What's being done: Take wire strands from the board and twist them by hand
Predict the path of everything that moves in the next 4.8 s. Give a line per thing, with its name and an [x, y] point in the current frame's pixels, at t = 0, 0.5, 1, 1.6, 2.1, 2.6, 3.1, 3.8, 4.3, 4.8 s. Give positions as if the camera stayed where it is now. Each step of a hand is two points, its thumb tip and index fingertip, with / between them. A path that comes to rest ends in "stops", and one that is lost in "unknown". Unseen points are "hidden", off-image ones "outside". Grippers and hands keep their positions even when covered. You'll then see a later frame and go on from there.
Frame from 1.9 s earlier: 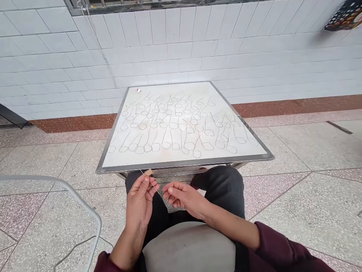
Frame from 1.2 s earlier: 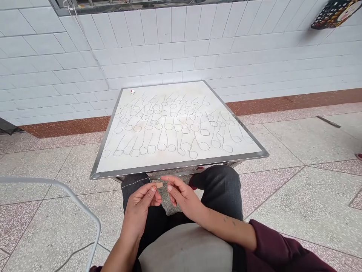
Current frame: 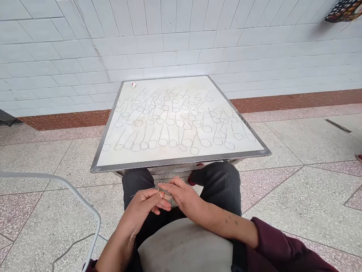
thin looped wire strand: [154, 189] [153, 189] [163, 195] [163, 186] [168, 192] [152, 189] [149, 191] [154, 192] [157, 191] [158, 194]
left hand: [165, 192]/[168, 200] [165, 192]/[170, 199] [166, 197]/[170, 210] [163, 196]/[171, 201] [168, 201]/[175, 209] [156, 194]/[165, 197] [154, 193]/[162, 200] [157, 195]/[167, 206] [159, 193]/[164, 198] [161, 196]/[165, 203]
right hand: [165, 195]/[159, 193] [168, 189]/[161, 186] [161, 192]/[163, 198] [161, 182]/[164, 184] [172, 167]/[174, 170] [182, 162]/[179, 165] [165, 195]/[158, 193] [167, 190]/[159, 192] [172, 187]/[162, 186] [171, 188]/[160, 188]

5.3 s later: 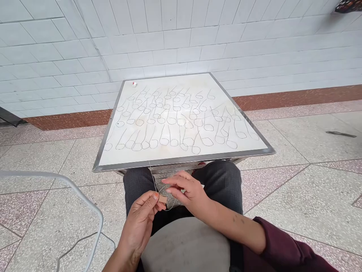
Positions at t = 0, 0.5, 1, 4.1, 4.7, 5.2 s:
thin looped wire strand: [158, 193] [156, 195] [156, 184] hidden hidden hidden
left hand: [160, 194]/[162, 203] [157, 194]/[157, 207] [157, 187]/[159, 199] [168, 174]/[171, 181] [159, 169]/[164, 160] [159, 172]/[162, 162]
right hand: [169, 189]/[162, 184] [169, 196]/[166, 193] [169, 191]/[168, 190] [197, 170]/[194, 174] [184, 186]/[184, 189] [181, 147]/[178, 148]

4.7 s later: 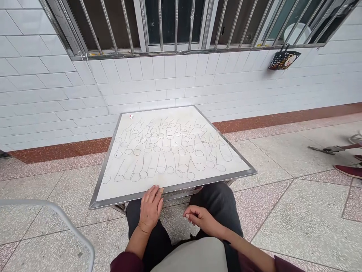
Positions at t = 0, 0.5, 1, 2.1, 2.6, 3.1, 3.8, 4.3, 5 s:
thin looped wire strand: [168, 163] [168, 163] [168, 163] [168, 187] [168, 197] [169, 200] [167, 200] [167, 204] [169, 200]
left hand: [160, 199]/[164, 189] [159, 203]/[162, 191] [158, 204]/[163, 192] [164, 195]/[165, 192] [168, 206]/[171, 202] [168, 207]/[171, 206] [167, 207]/[172, 209] [165, 206]/[170, 216] [164, 205]/[169, 216]
right hand: [185, 215]/[185, 219] [179, 175]/[177, 176] [172, 166]/[171, 168] [171, 188]/[169, 189] [171, 197]/[167, 197] [174, 199]/[169, 199] [173, 200]/[168, 201] [169, 206]/[167, 208] [169, 205]/[167, 207]

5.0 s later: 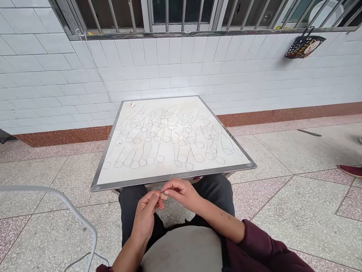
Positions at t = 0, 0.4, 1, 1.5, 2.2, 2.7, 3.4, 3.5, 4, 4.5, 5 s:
thin looped wire strand: [165, 187] [165, 187] [165, 189] [165, 190] [164, 189] [162, 189] [158, 190] [158, 191] [159, 190] [162, 196] [162, 199]
left hand: [160, 191]/[164, 202] [160, 191]/[163, 204] [161, 192]/[163, 204] [160, 191]/[165, 200] [160, 191]/[164, 200] [159, 190]/[160, 190] [153, 189]/[152, 184] [153, 189]/[151, 184] [152, 189]/[150, 184] [163, 198]/[157, 182] [164, 199]/[158, 181]
right hand: [165, 192]/[162, 194] [164, 191]/[164, 195] [173, 177]/[168, 179] [174, 176]/[168, 178] [174, 178]/[168, 180] [175, 177]/[168, 179] [171, 182]/[164, 182] [171, 183]/[163, 183] [176, 181]/[168, 182] [169, 192]/[164, 191] [166, 199]/[163, 199]

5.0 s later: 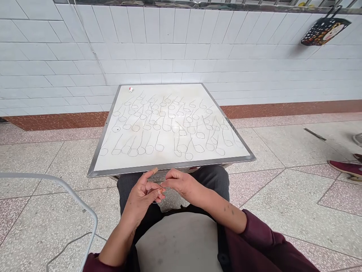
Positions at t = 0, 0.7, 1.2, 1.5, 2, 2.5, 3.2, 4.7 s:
thin looped wire strand: [161, 188] [161, 189] [161, 189] [162, 187] [162, 182] [161, 180] stops
left hand: [163, 188]/[157, 170] [163, 188]/[158, 171] [165, 189]/[160, 172] [165, 189]/[161, 173] [160, 182]/[156, 170] [160, 183]/[158, 171] [157, 182]/[154, 169] [148, 171]/[154, 166]
right hand: [165, 188]/[162, 187] [169, 188]/[161, 192] [168, 187]/[160, 189] [164, 183]/[165, 185] [166, 174]/[164, 173] [164, 174]/[163, 178] [162, 181]/[158, 173] [163, 176]/[163, 177]

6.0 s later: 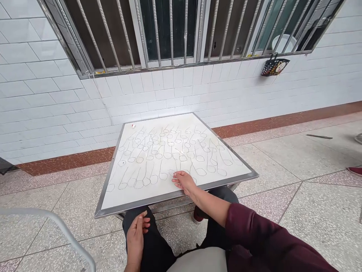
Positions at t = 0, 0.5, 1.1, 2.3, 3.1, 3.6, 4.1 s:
thin looped wire strand: hidden hidden hidden hidden [172, 167] [163, 179] [159, 196]
left hand: [142, 215]/[146, 213] [142, 215]/[146, 215] [142, 215]/[146, 215] [143, 219]/[146, 218] [146, 215]/[149, 216] [153, 196]/[154, 193] [158, 202]/[161, 202]
right hand: [173, 173]/[175, 175] [173, 167]/[172, 168] [172, 186]/[172, 187] [165, 184]/[162, 183] [173, 168]/[173, 169] [166, 179]/[165, 181] [164, 199]/[163, 198]

